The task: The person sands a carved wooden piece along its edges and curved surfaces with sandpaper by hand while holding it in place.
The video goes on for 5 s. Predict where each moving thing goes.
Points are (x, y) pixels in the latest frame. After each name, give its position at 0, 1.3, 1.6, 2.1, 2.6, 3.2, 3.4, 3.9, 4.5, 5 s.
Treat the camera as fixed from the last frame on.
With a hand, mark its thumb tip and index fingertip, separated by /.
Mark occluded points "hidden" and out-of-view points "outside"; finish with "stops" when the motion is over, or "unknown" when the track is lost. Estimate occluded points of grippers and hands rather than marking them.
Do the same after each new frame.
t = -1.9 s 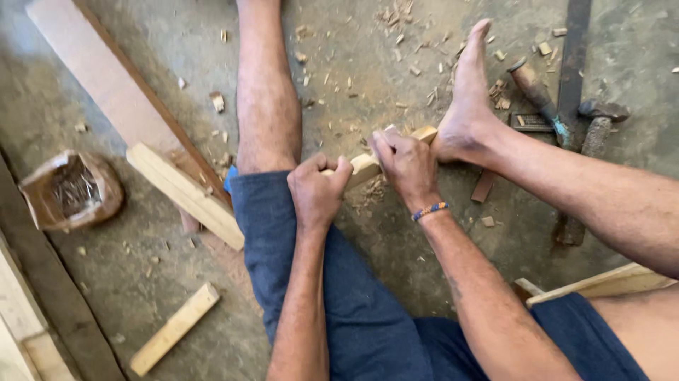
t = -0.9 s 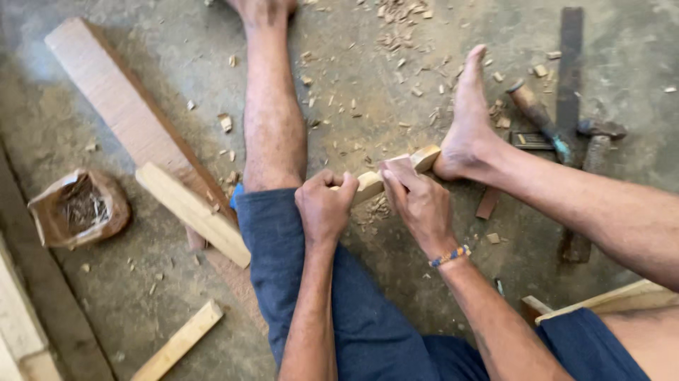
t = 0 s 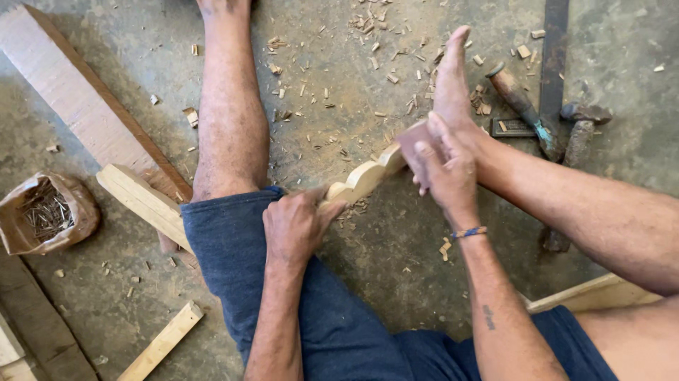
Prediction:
scalloped wooden piece: (369, 176) (369, 185) (364, 187) (357, 200) (382, 221) (404, 225) (405, 227) (404, 228) (391, 230) (383, 220)
folded reddish sandpaper: (417, 145) (411, 156) (381, 176) (369, 201) (454, 160) (417, 191) (409, 168) (423, 187) (456, 148) (407, 173)
left hand: (346, 202)/(330, 187) (348, 208)/(328, 194) (353, 220)/(330, 210) (354, 224)/(335, 210) (378, 252)/(370, 237) (408, 265)/(405, 264) (407, 266)/(393, 260) (408, 273)/(389, 264) (388, 278)/(371, 252) (389, 280)/(367, 234)
right hand: (421, 145)/(430, 119) (410, 144)/(415, 132) (384, 175)/(384, 175) (372, 198)/(375, 184) (447, 155)/(468, 129) (429, 215)/(402, 185) (430, 190)/(405, 161) (439, 206)/(415, 174) (471, 161)/(441, 137) (430, 199)/(399, 167)

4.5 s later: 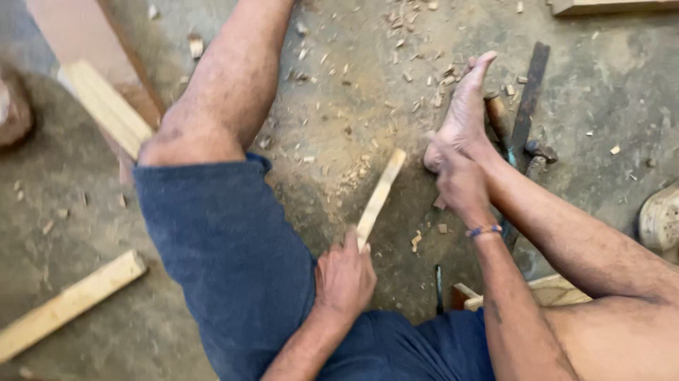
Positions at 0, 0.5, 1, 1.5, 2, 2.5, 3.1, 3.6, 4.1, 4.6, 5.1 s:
scalloped wooden piece: (378, 205) (370, 195) (375, 193) (375, 192) (375, 198) (378, 194) (375, 199) (373, 199) (374, 200) (377, 195) (376, 189)
folded reddish sandpaper: (437, 150) (394, 161) (397, 161) (391, 162) (379, 182) (395, 164) (382, 191) (378, 171) (383, 186) (389, 163) (395, 153)
left hand: (367, 248)/(353, 223) (362, 253)/(352, 206) (363, 258)/(358, 210) (362, 247)/(352, 203) (366, 249)/(353, 205) (363, 246)/(355, 202) (366, 247)/(346, 210) (365, 243)/(348, 213) (375, 244)/(354, 215) (374, 240)/(352, 208) (374, 229)/(358, 218)
right hand: (446, 163)/(428, 138) (408, 187)/(389, 154) (411, 180)/(392, 153) (405, 192)/(382, 158) (398, 204)/(368, 173) (411, 193)/(385, 159) (400, 215)/(368, 181) (391, 194)/(366, 165) (406, 213)/(370, 180) (406, 190)/(375, 160) (414, 186)/(385, 151)

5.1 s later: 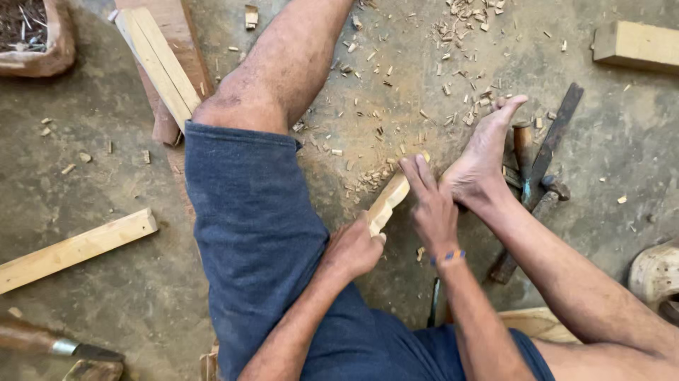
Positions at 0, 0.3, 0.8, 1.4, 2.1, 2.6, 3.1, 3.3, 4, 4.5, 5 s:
scalloped wooden piece: (389, 199) (392, 200) (390, 202) (392, 200) (443, 208) (456, 249) (402, 186) (411, 187) (413, 189) (404, 184) (400, 184)
folded reddish sandpaper: (415, 168) (422, 166) (400, 197) (412, 179) (456, 222) (488, 257) (501, 180) (486, 181) (410, 180) (474, 185) (401, 184)
left hand: (380, 237)/(365, 223) (381, 244)/(362, 210) (370, 245)/(364, 208) (372, 250)/(363, 205) (428, 273)/(427, 235) (436, 236)/(403, 162) (379, 186)/(373, 177) (385, 189)/(376, 182) (398, 209)/(389, 189) (382, 186)/(374, 182) (381, 182)/(373, 178)
right hand: (426, 203)/(406, 165) (431, 189)/(415, 156) (415, 235)/(393, 190) (423, 205)/(405, 169) (432, 235)/(456, 195) (477, 279)/(467, 221) (495, 190)/(513, 160) (480, 188)/(490, 163) (415, 201)/(409, 170) (462, 197)/(474, 161) (400, 209)/(406, 172)

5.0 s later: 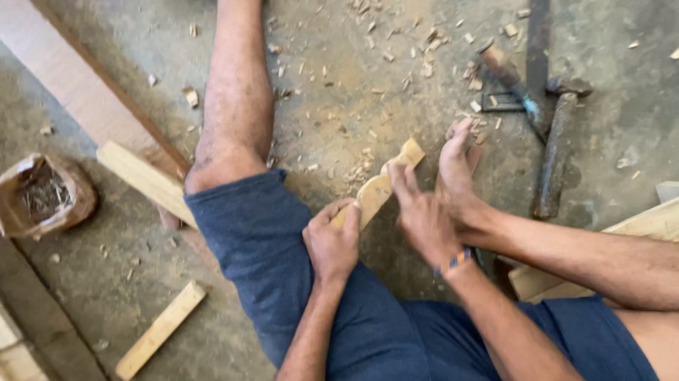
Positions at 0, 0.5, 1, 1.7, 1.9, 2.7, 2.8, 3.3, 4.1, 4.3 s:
scalloped wooden piece: (376, 188) (374, 183) (373, 177) (385, 172) (388, 171) (383, 174) (383, 175) (379, 181) (377, 183) (378, 187)
folded reddish sandpaper: (399, 173) (400, 157) (385, 163) (382, 176) (381, 186) (376, 175) (374, 193) (405, 187) (411, 147) (419, 152)
left hand: (350, 200)/(347, 196) (348, 198)/(347, 195) (348, 191)/(351, 192) (356, 193)/(348, 186) (351, 193)/(345, 176) (356, 197)/(351, 182) (353, 193)/(349, 181) (343, 182)/(344, 179) (350, 191)/(347, 191) (352, 194)/(350, 195)
right hand: (411, 198)/(398, 158) (411, 178)/(395, 142) (405, 190)/(374, 156) (391, 188)/(366, 171) (394, 192)/(370, 172) (392, 198)/(366, 173) (384, 198)/(361, 181) (421, 216)/(402, 180) (426, 178)/(405, 139) (428, 181)/(412, 141)

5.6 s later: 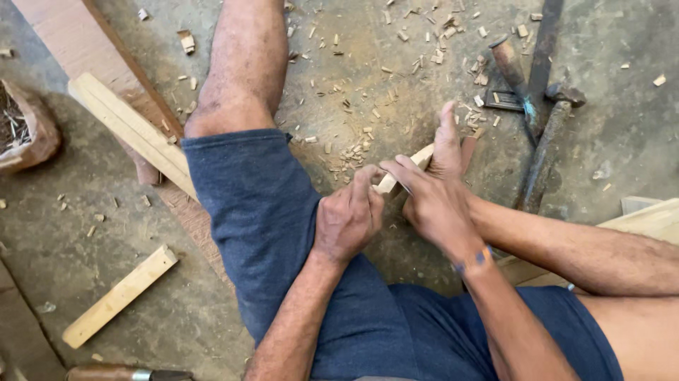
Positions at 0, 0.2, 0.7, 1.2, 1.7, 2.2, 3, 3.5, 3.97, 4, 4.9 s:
folded reddish sandpaper: (398, 177) (394, 189) (397, 172) (394, 169) (387, 178) (394, 185) (383, 169) (391, 168) (394, 171) (395, 165) (494, 166)
left hand: (370, 184)/(372, 168) (377, 191)/(380, 169) (383, 196)/(386, 174) (377, 191)/(377, 176) (360, 171)/(353, 157) (365, 172)/(362, 160) (372, 183)/(371, 166) (375, 190)/(373, 180) (370, 186)/(368, 179) (368, 186)/(366, 180) (373, 182)/(371, 164)
right hand: (407, 186)/(385, 163) (409, 191)/(386, 168) (407, 187)/(383, 169) (398, 184)/(379, 157) (394, 193)/(393, 145) (400, 186)/(380, 162) (405, 182)/(384, 159) (388, 184)/(377, 159) (395, 179)/(377, 159) (394, 174)/(375, 156) (510, 163)/(504, 143)

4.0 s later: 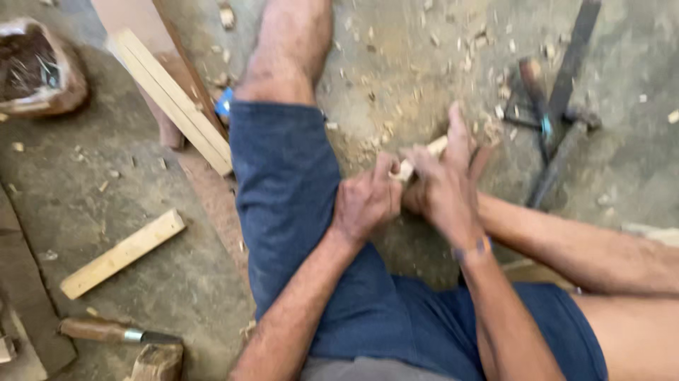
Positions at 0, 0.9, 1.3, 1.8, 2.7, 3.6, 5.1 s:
scalloped wooden piece: (412, 164) (418, 162) (416, 151) (397, 134) (405, 132) (405, 141) (413, 151)
folded reddish sandpaper: (417, 164) (512, 176) (486, 163) (417, 126) (396, 126) (389, 139) (398, 140)
left hand: (390, 181)/(389, 175) (394, 178)/(393, 161) (386, 155)/(376, 147) (378, 132)/(367, 141) (379, 118)/(371, 116) (340, 96)/(347, 97) (353, 132)/(392, 140)
right hand: (415, 173)/(399, 153) (529, 174)/(524, 155) (495, 156)/(495, 147) (416, 135)/(422, 112) (415, 148)/(391, 109) (413, 176)/(382, 128) (413, 172)/(400, 119)

